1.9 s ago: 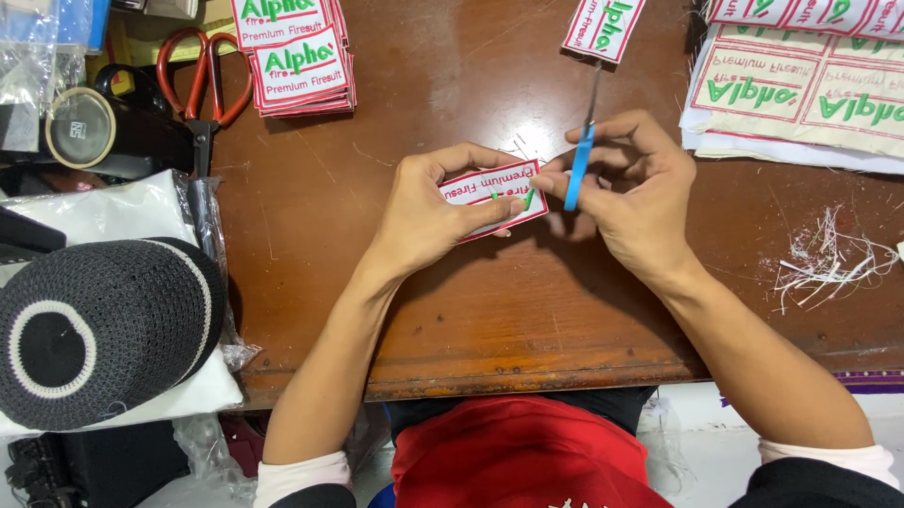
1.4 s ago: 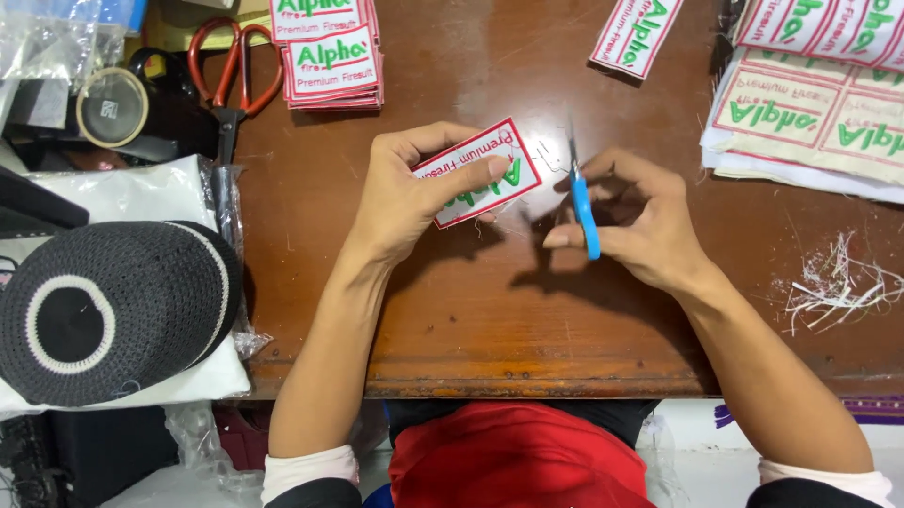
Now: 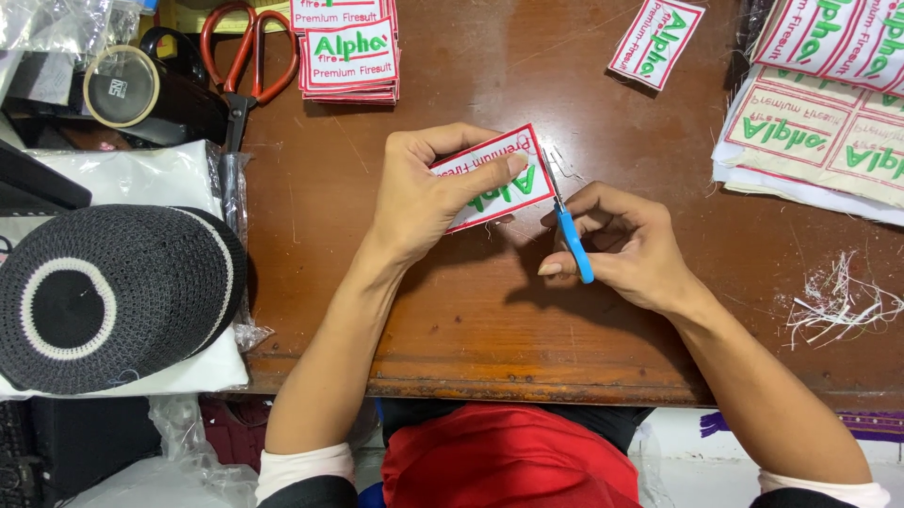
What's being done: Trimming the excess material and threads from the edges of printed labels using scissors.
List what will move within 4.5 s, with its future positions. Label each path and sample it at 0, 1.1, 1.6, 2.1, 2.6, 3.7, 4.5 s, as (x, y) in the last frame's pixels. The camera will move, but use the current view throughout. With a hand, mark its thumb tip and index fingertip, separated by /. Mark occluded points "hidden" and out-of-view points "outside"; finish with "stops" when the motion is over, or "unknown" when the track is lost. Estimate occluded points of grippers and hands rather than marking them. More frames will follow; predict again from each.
right hand: (539, 270)/(551, 225) (535, 262)/(547, 224) (539, 259)/(551, 221) (534, 262)/(549, 226) (535, 263)/(550, 229) (530, 255)/(547, 225) (530, 253)/(547, 223)

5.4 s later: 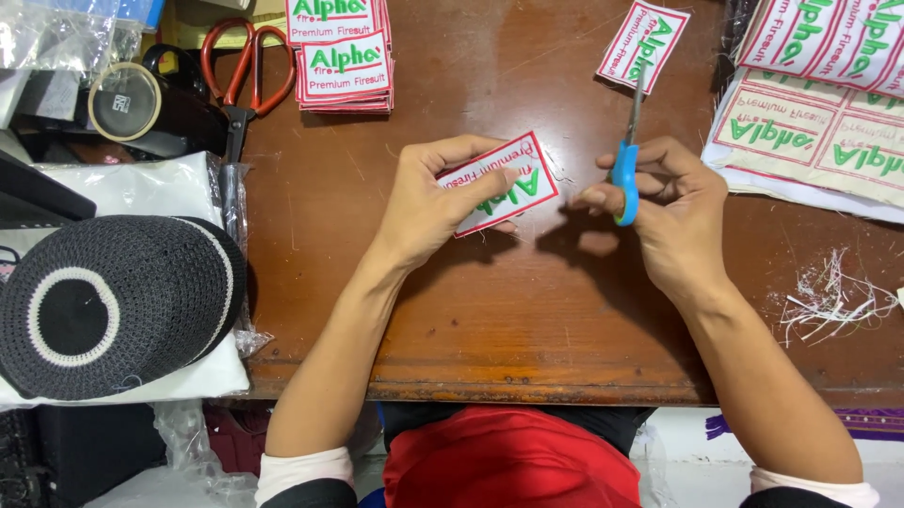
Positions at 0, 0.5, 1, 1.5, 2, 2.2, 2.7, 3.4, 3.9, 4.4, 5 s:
red-bordered Alpha fabric label: (497, 185) (545, 183) (538, 193) (543, 203) (556, 229) (559, 231) (562, 242) (512, 196) (525, 201) (528, 201) (532, 206)
blue-handled scissors: (629, 150) (637, 147) (653, 146) (651, 146) (624, 158) (648, 151) (633, 160) (597, 181) (567, 207) stops
left hand: (520, 181)/(523, 153) (557, 207)/(538, 125) (540, 196)/(529, 173) (542, 211)/(537, 180) (553, 230)/(555, 193) (554, 234)/(561, 187) (556, 244)/(565, 191) (531, 171)/(528, 152) (535, 172)/(529, 157) (536, 173)/(530, 160) (543, 178)/(537, 165)
right hand: (579, 187)/(605, 161) (586, 190)/(618, 161) (603, 170)/(645, 146) (593, 178)/(642, 150) (581, 182)/(622, 151) (589, 184)/(642, 154) (579, 194)/(624, 161) (558, 225)/(578, 189) (537, 254)/(556, 216) (540, 243)/(560, 205) (541, 245)/(562, 204)

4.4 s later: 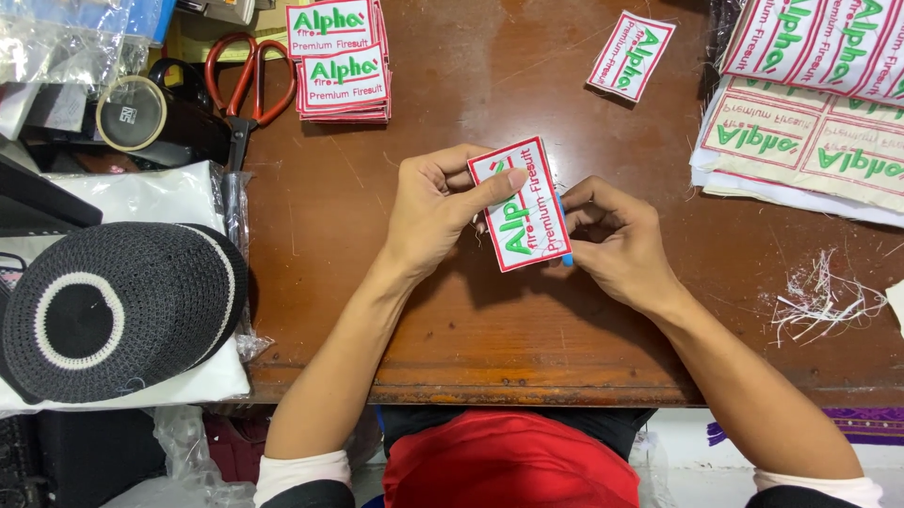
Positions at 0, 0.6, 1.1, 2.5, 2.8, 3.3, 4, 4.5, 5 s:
red-bordered Alpha fabric label: (520, 205) (524, 209) (520, 207) (521, 206) (519, 183) (518, 188) (524, 199) (530, 207) (525, 201)
blue-handled scissors: (561, 206) (562, 205) (577, 183) (619, 168) (623, 163) stops
left hand: (527, 177)/(522, 165) (534, 182)/(528, 169) (533, 181)/(527, 168) (541, 220)/(531, 156) (548, 202)/(536, 189) (551, 199)/(538, 193) (556, 209)/(543, 195) stops
right hand: (533, 246)/(552, 209) (534, 248)/(554, 208) (549, 220)/(570, 188) (568, 205)/(607, 170) (578, 194)/(613, 165) (570, 192)/(617, 162) (576, 192)/(619, 162) (567, 193)/(608, 163) (560, 199)/(600, 164)

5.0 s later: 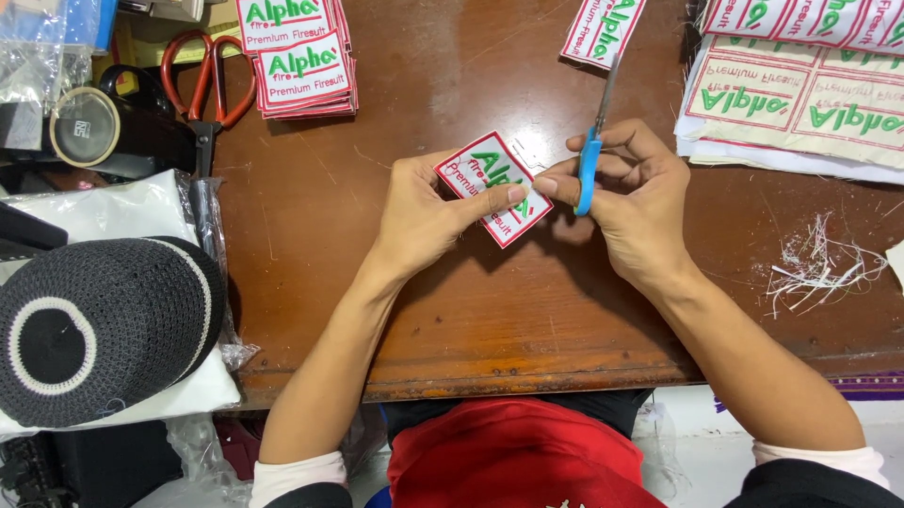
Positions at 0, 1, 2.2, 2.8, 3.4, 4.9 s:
red-bordered Alpha fabric label: (494, 189) (488, 181) (505, 201) (467, 182) (480, 190) (489, 195)
blue-handled scissors: (593, 140) (605, 134) (587, 161) (528, 208) (531, 208) (544, 183)
left hand: (521, 198)/(511, 179) (520, 185)/(507, 170) (518, 181)/(524, 165) (471, 151)/(459, 133) (486, 161)/(475, 133) (501, 168)/(489, 143)
right hand: (530, 185)/(571, 144) (539, 172)/(579, 139) (534, 208)/(575, 178) (502, 260)/(518, 219) (502, 253)/(517, 212) (511, 235)/(534, 197)

